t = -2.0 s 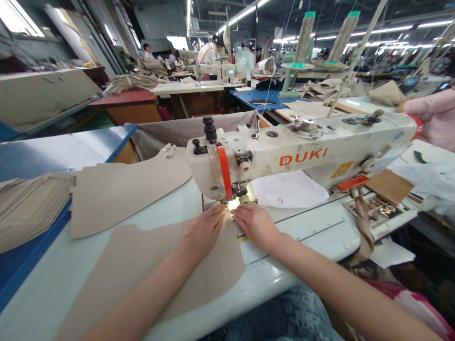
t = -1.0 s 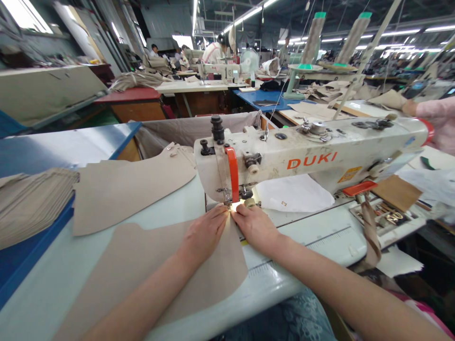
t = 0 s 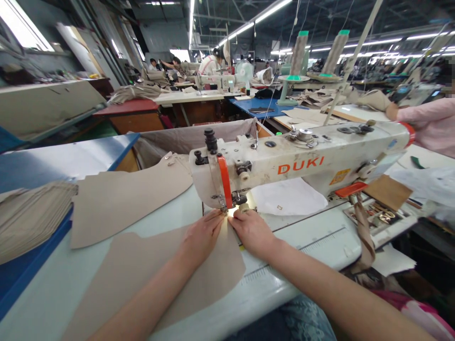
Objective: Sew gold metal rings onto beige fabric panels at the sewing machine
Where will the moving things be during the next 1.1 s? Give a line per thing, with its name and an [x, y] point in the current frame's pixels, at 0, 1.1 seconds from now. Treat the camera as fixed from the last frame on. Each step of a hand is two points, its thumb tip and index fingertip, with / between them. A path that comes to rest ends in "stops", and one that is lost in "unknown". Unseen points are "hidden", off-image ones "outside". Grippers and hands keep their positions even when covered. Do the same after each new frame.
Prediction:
beige fabric panel: [156, 282] [127, 330]
left hand: [222, 220]/[228, 216] [209, 253]/[218, 242]
right hand: [233, 226]/[232, 226] [228, 257]/[225, 261]

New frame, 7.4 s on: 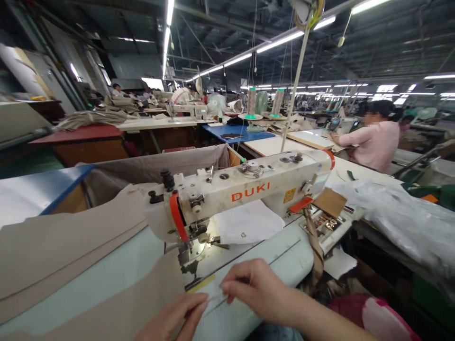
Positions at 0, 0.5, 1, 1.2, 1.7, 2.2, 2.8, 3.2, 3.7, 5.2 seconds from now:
small gold metal ring: [243, 235] [240, 246] [236, 260] [227, 281] [198, 329] outside outside outside outside outside
small beige fabric strip: [215, 296] [215, 293] [214, 290] [214, 289] [205, 323] outside outside outside outside outside
right hand: [224, 276]/[223, 287] [245, 236]/[240, 241] [243, 259]/[238, 260] [232, 281]/[228, 279] [201, 325]/[203, 317] outside outside outside outside outside

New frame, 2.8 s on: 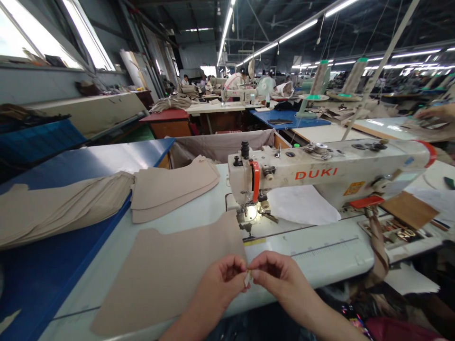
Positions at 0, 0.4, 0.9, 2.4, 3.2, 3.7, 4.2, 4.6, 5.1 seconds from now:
beige fabric panel: [173, 270] [173, 270] [173, 270] [173, 270] [181, 274] [179, 277] [181, 275] stops
small gold metal ring: [248, 273] [247, 274] [251, 270] [253, 268] [235, 229] hidden hidden hidden hidden
small beige fabric strip: [247, 278] [247, 275] [251, 272] [253, 269] [239, 228] hidden hidden hidden hidden
left hand: [254, 276]/[245, 278] [248, 279]/[242, 281] [254, 275]/[245, 276] [251, 273]/[250, 274] [233, 242]/[233, 225] [239, 226]/[242, 231] stops
right hand: [248, 276]/[250, 274] [252, 281]/[254, 284] [256, 272]/[259, 277] [261, 274]/[256, 280] [245, 233]/[243, 235] [242, 228]/[243, 234] [249, 230]/[246, 233] [250, 237]/[247, 235] [245, 251]/[248, 250]

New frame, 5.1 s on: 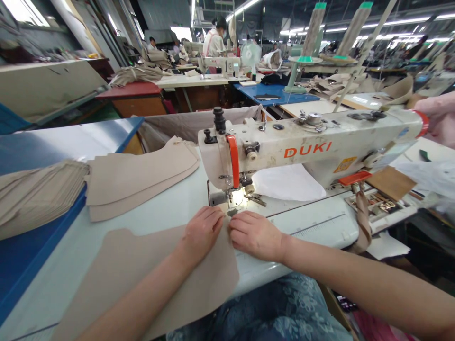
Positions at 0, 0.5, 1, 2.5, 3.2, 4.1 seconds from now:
beige fabric panel: [151, 278] [153, 274] [156, 273] [169, 247] [166, 251] [161, 254]
left hand: [223, 216]/[226, 221] [225, 216]/[227, 220] [226, 216]/[228, 219] [229, 200]/[233, 202] [229, 202]/[232, 201] [226, 210]/[235, 205]
right hand: [229, 242]/[233, 239] [229, 238]/[229, 239] [228, 237]/[229, 239] [233, 212]/[235, 213] [234, 211]/[234, 211] [232, 217]/[232, 216]

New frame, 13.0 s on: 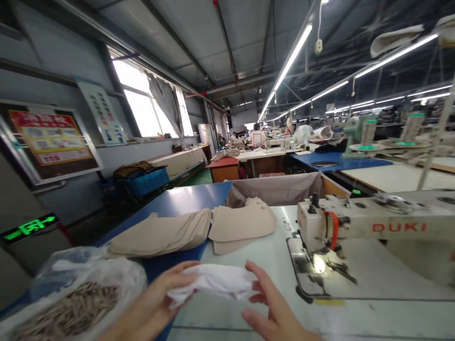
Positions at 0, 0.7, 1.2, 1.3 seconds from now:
right hand: [250, 311]/[247, 270] [366, 318]/[354, 293] [395, 340]/[363, 275] outside/[363, 280]

